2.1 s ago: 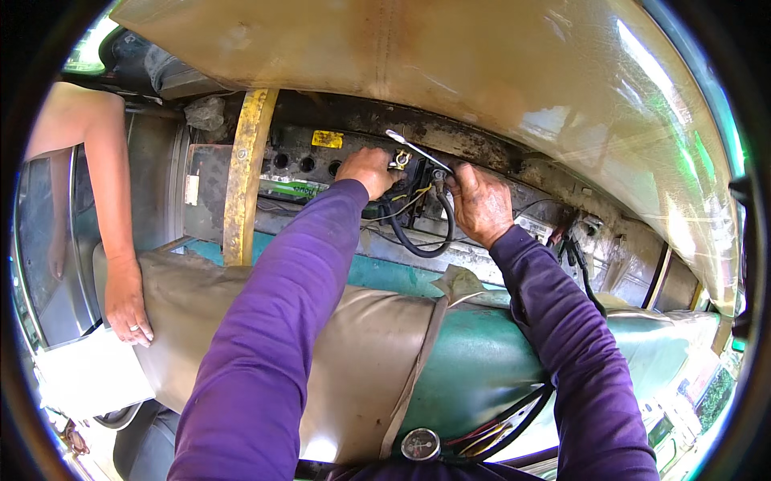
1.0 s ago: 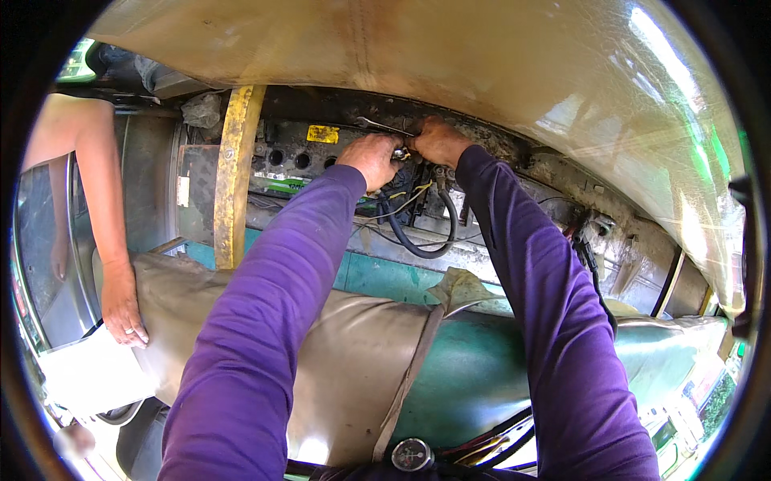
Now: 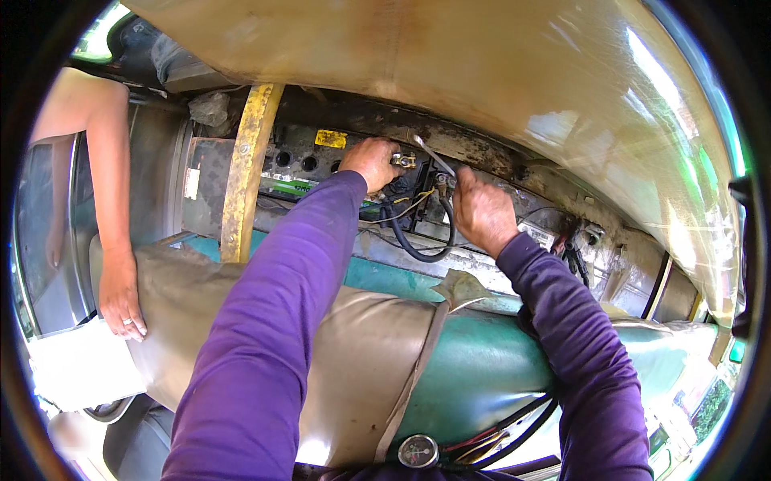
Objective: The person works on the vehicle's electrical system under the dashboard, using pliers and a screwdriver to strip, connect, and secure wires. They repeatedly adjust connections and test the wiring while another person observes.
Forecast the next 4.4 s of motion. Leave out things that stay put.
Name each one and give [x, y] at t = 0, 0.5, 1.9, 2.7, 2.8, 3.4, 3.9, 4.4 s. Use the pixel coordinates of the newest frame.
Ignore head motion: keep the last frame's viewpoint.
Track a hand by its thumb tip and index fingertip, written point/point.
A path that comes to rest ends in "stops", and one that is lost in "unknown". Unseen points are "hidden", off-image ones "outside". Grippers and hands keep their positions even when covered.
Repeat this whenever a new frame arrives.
silver combination wrench: [440, 162] [436, 163] [433, 181] [428, 180] [427, 168] [464, 175] [503, 169] [454, 163]
small metal wrench: hidden hidden [391, 157] [389, 158] [392, 156] [390, 153] [372, 130] [377, 152]
left hand: [400, 171]/[394, 151] [402, 173]/[394, 158] [400, 175]/[392, 155] [399, 179]/[391, 157] [399, 179]/[390, 157] [399, 175]/[386, 147] [386, 154]/[364, 132] [380, 159]/[365, 151]
right hand: [460, 193]/[464, 184] [455, 205]/[454, 190] [451, 210]/[458, 202] [450, 208]/[456, 203] [449, 204]/[454, 198] [482, 199]/[488, 193] [489, 173]/[494, 159] [453, 172]/[457, 158]

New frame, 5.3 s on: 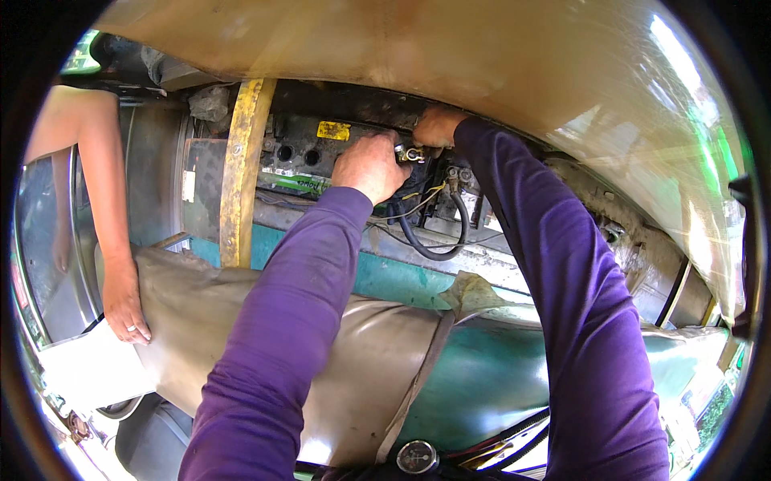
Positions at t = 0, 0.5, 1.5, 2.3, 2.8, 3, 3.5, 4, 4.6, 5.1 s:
silver combination wrench: [416, 127] [415, 126] [416, 135] [416, 129] [418, 127] [416, 129] [419, 129] [431, 140] [417, 141] [430, 142]
left hand: [403, 167]/[389, 146] [412, 169]/[400, 146] [417, 166]/[396, 152] stops
right hand: [424, 145]/[426, 140] [417, 141]/[426, 139] [418, 129]/[425, 127] [428, 152]/[430, 144] [425, 141]/[428, 139] [421, 143]/[427, 141] [424, 143]/[431, 140] [453, 149]/[437, 136] [433, 151]/[436, 149] [447, 153]/[441, 147]

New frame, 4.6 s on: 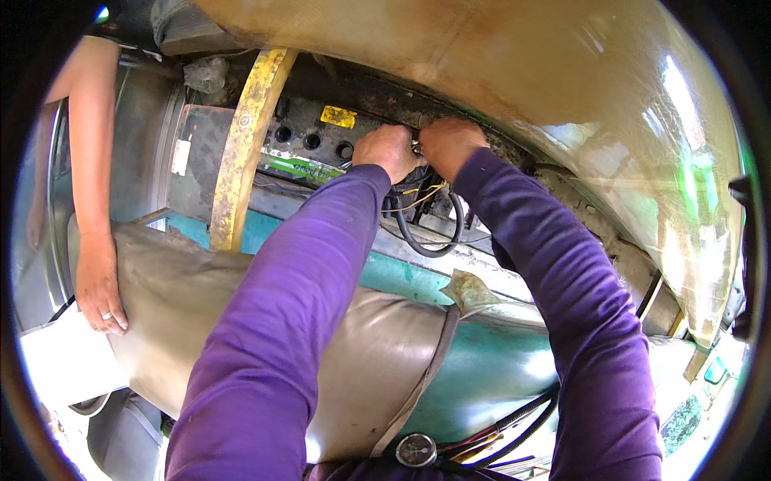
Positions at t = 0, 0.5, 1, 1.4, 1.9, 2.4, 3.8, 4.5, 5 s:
silver combination wrench: [419, 138] [431, 141] [438, 143] [437, 144] [437, 145] [439, 142] [421, 130] [421, 128] [430, 136]
right hand: [435, 150]/[436, 147] [448, 153]/[441, 146] [458, 156]/[446, 146] [424, 144]/[426, 146] [459, 160]/[448, 152] [463, 156]/[450, 143] [439, 146]/[436, 141] [441, 146]/[438, 142] [428, 160]/[430, 157]

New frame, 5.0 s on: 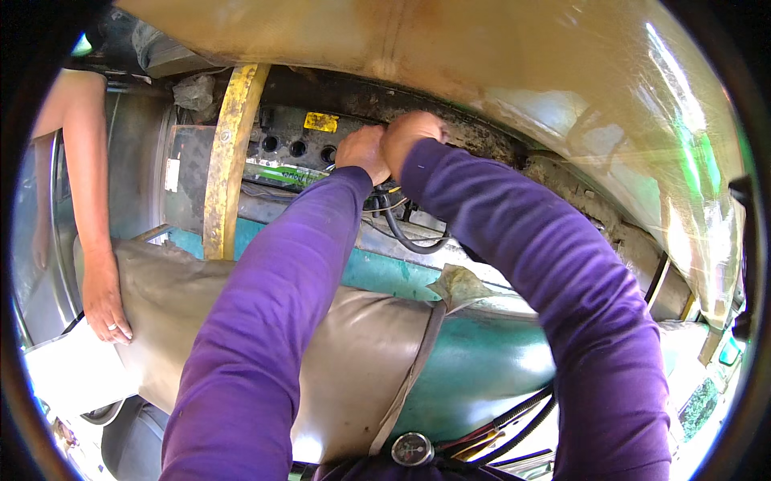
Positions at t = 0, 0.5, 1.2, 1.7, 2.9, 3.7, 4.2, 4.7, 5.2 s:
right hand: [412, 157]/[416, 153] [447, 155]/[433, 141] [451, 152]/[432, 138] [450, 153]/[436, 144] [445, 151]/[434, 143] [441, 155]/[425, 141] [449, 150]/[439, 142] [411, 148]/[415, 146] [454, 153]/[434, 140]

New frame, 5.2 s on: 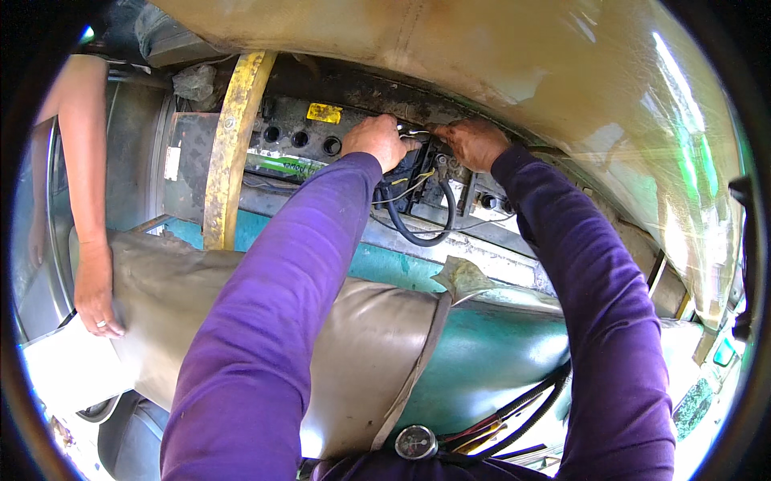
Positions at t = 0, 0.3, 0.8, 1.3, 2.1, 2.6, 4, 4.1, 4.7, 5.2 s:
right hand: [456, 147]/[436, 134] [418, 142]/[416, 140] [421, 135]/[423, 135] [455, 145]/[440, 130] [417, 140]/[418, 132] [455, 149]/[441, 137] [426, 138]/[427, 135] [443, 141]/[430, 131] [454, 145]/[436, 135] [417, 154]/[420, 151]

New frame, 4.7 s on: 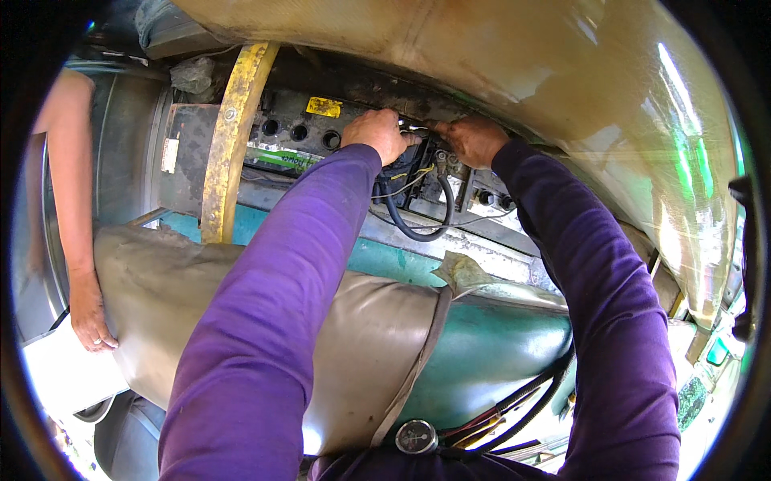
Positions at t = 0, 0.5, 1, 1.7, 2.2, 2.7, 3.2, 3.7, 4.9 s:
small metal wrench: [401, 123] [400, 123] [399, 123] [404, 124] [402, 124] [399, 125] [401, 125] hidden [381, 55]
left hand: [418, 139]/[390, 127] [403, 135]/[390, 125] [418, 142]/[390, 127] [420, 141]/[394, 130] [405, 148]/[391, 132] [416, 143]/[390, 127] [418, 141]/[391, 128] [411, 141]/[393, 130] [388, 76]/[371, 62]
right hand: [453, 142]/[434, 131] [416, 149]/[419, 147] [455, 143]/[439, 129] [466, 148]/[437, 130] [421, 146]/[414, 139] [450, 145]/[433, 129] [452, 146]/[432, 133] [436, 144]/[432, 139] [423, 137]/[418, 116]

